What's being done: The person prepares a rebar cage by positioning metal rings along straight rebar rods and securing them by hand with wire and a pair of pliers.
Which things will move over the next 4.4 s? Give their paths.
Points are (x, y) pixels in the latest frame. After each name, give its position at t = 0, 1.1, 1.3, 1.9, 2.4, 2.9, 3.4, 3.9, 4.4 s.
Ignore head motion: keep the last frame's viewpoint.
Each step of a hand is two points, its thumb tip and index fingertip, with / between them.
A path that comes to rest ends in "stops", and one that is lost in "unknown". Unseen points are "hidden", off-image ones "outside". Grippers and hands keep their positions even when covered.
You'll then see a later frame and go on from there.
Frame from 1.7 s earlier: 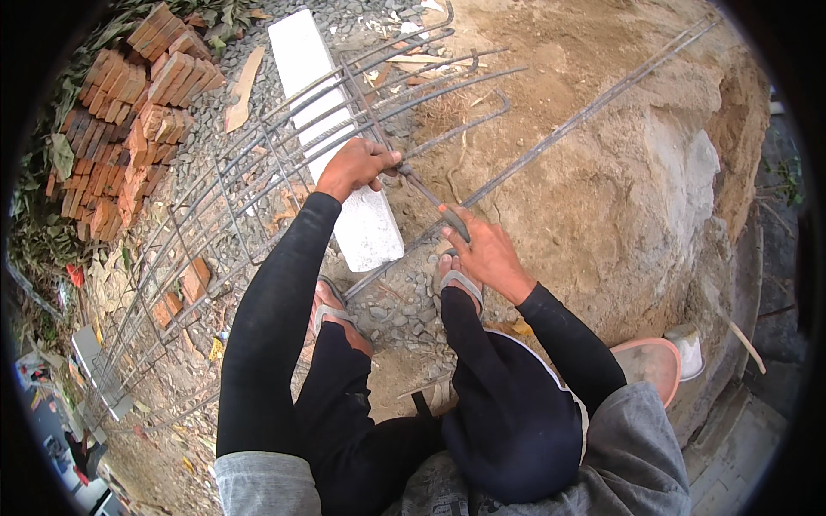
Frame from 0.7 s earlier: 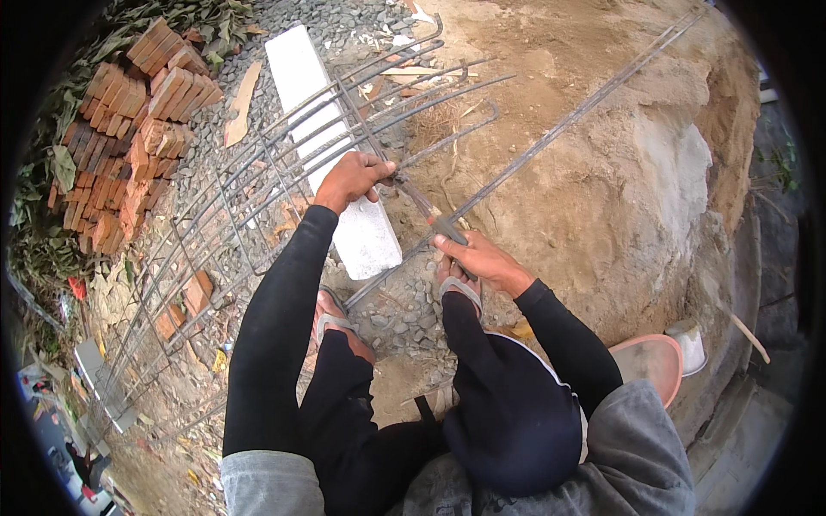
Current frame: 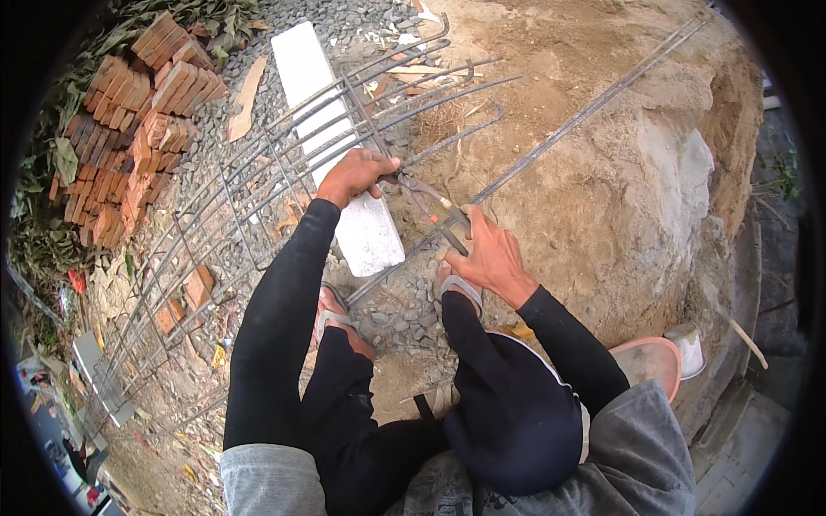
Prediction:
metal pliers: (432, 206) (437, 202) (439, 201) (437, 214) (439, 206) (479, 228) (477, 253) (525, 263) (531, 257)
left hand: (399, 161)/(391, 172) (399, 159)/(391, 173) (398, 159)/(390, 172) (400, 159)/(393, 170) (399, 159)/(390, 171) (398, 160)/(389, 173) (461, 273)/(465, 247) (486, 196)/(471, 211) (447, 319)/(447, 307)
right hand: (451, 248)/(460, 214) (468, 231)/(480, 199) (454, 238)/(465, 227) (450, 255)/(433, 252) (455, 250)/(463, 217) (481, 263)/(481, 264) (496, 292)/(499, 278) (540, 289)/(537, 263) (446, 222)/(430, 216)

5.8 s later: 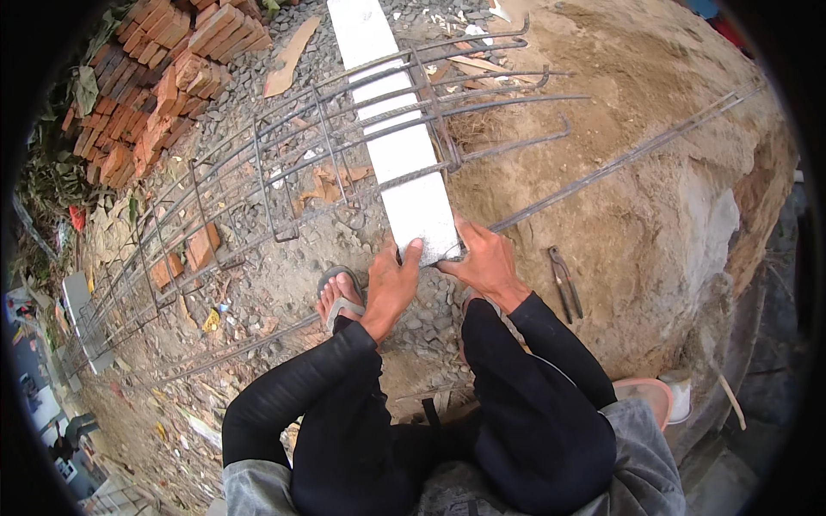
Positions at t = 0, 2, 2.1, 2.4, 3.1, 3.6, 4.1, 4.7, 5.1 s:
short piece of tie wire: (441, 262) (568, 382) (565, 368) (392, 310) (405, 322) (389, 310) (413, 301) (420, 299) (418, 276)
left hand: (417, 241)/(407, 241) (316, 426)/(339, 404) (325, 412)/(341, 390) (325, 300)/(343, 302) (333, 348)/(375, 264) (342, 321)/(370, 258) (348, 328)/(368, 291) (391, 310)/(372, 306) (405, 299)/(406, 286)
right hand: (442, 265)/(451, 211) (552, 477)/(583, 407) (542, 468)/(572, 399) (465, 423)/(486, 378) (502, 379)/(485, 294) (437, 373)/(407, 325) (433, 367)/(405, 282) (464, 319)/(451, 293) (460, 312)/(458, 287)

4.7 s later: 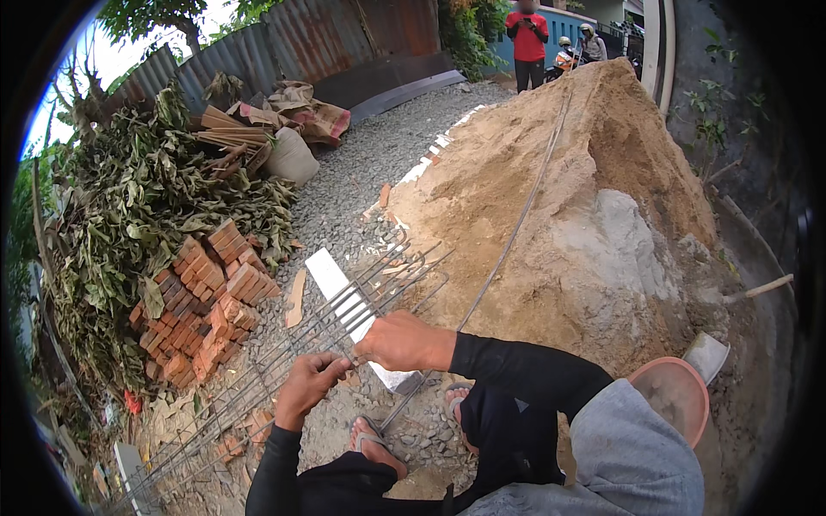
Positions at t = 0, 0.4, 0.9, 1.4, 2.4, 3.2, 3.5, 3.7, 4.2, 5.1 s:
short piece of tie wire: (354, 360) (356, 359) (349, 351) (362, 356) (360, 363) (363, 377) (360, 369) (361, 371) (353, 376) (358, 368)
left hand: (344, 364)/(344, 374) (355, 369)/(360, 371) (314, 363)/(299, 336) outside outside (357, 393)/(361, 383) (352, 392)/(360, 388) (349, 395)/(357, 390) (345, 399)/(357, 393) (332, 386)/(341, 383)
right hand: (368, 359)/(364, 355) (371, 362)/(374, 359) (352, 347)/(349, 343) (362, 353)/(361, 353) (364, 360)/(359, 359) (366, 373)/(367, 370) (366, 354)/(369, 351) (368, 356)/(376, 356) (364, 373)/(362, 368) (384, 333)/(384, 322)

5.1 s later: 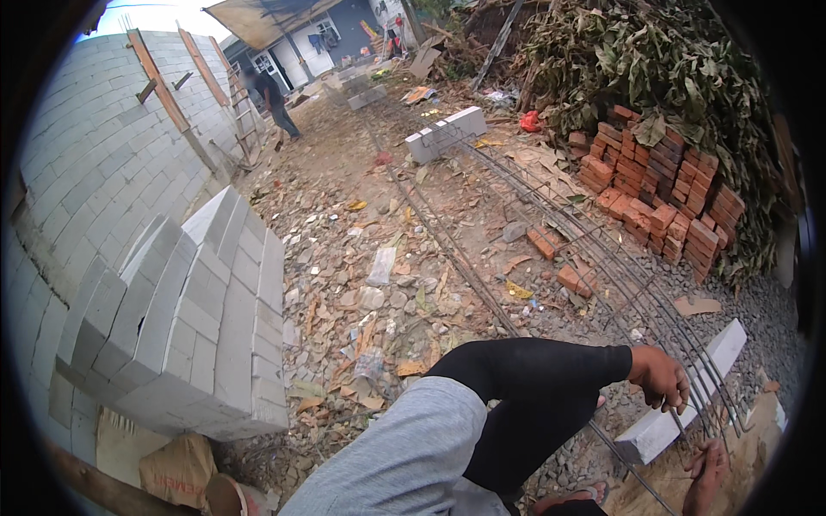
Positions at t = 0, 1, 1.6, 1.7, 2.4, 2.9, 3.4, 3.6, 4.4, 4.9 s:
short piece of tie wire: (681, 428) (680, 431) (680, 432) (680, 434) (683, 433) (679, 438) (685, 434) (685, 432) (687, 413) (711, 451)
left hand: (675, 405)/(674, 414) (664, 423)/(665, 432) (667, 424)/(667, 433) (667, 424)/(666, 434) (668, 420)/(666, 430) (668, 423)/(667, 432) (671, 424)/(667, 430) (675, 425)/(671, 430) (680, 408)/(683, 409) (657, 382)/(658, 375)
right hand: (704, 453)/(707, 446) (682, 447)/(687, 432) (685, 444)/(685, 435) (685, 444)/(686, 436) (689, 445)/(691, 438) (685, 448)/(683, 441) (692, 446)/(693, 440) (692, 444)/(692, 432) (696, 432)/(698, 423) (710, 454)/(711, 452)

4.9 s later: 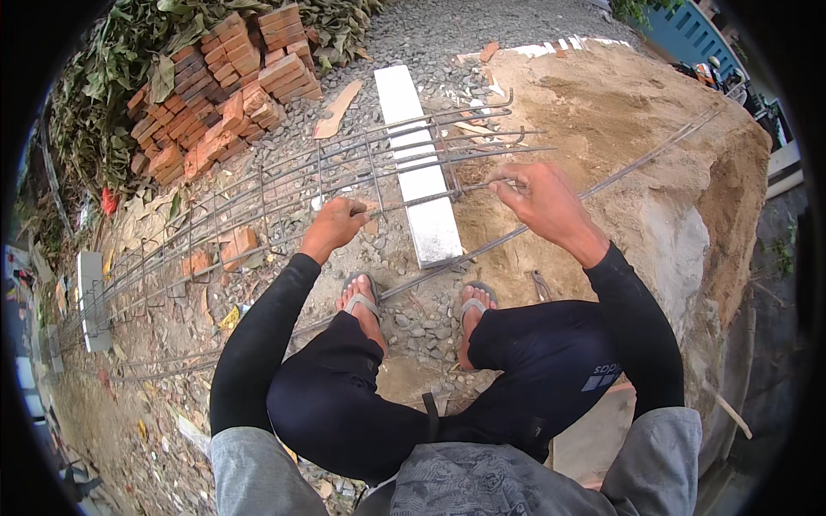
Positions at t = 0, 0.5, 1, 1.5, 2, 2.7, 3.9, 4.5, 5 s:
short piece of tie wire: (498, 183) (507, 200) (501, 208) (437, 191) (383, 203) (427, 197) (423, 206) (418, 205) (416, 207)
rectangular metal ring: (376, 178) (386, 171) (387, 170) (393, 174) (371, 171) (393, 167) (390, 171) (385, 170) (380, 174)
left hand: (369, 216)/(365, 207) (399, 201)/(394, 207) (397, 200)/(394, 205) (401, 210)/(396, 213) (393, 211)/(390, 213) (423, 207)/(415, 208) (428, 205)/(417, 206) (419, 207)/(409, 210) (413, 210)/(407, 209)
right hand: (500, 188)/(500, 181) (510, 203)/(511, 200) (503, 213)/(505, 207) (442, 191)/(441, 190) (399, 192)/(403, 186) (430, 188)/(428, 195) (428, 200)/(429, 207) (418, 206)/(426, 200) (419, 206)/(428, 201)

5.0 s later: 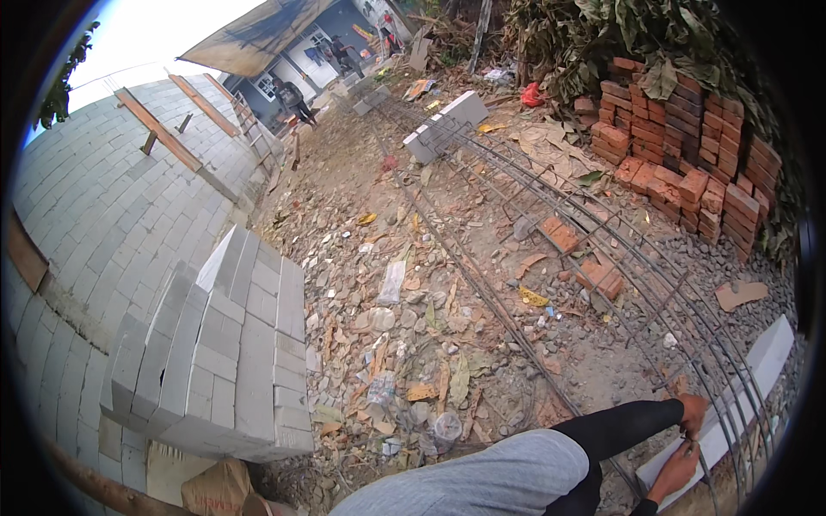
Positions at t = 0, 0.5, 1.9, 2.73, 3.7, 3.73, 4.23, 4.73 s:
short piece of tie wire: (689, 439) (690, 439) (674, 423) (698, 434) (695, 445) stops
left hand: (687, 439)/(687, 433) (689, 440)/(689, 433) (680, 423)/(676, 415) (688, 436)/(687, 428) (690, 443)/(691, 432) stops
right hand: (690, 441)/(694, 444) (690, 444)/(696, 444) (658, 425)/(664, 421) (700, 440)/(703, 435) (695, 449)/(696, 443) (694, 451)/(696, 443) (684, 448)/(688, 446) (695, 441)/(688, 446)

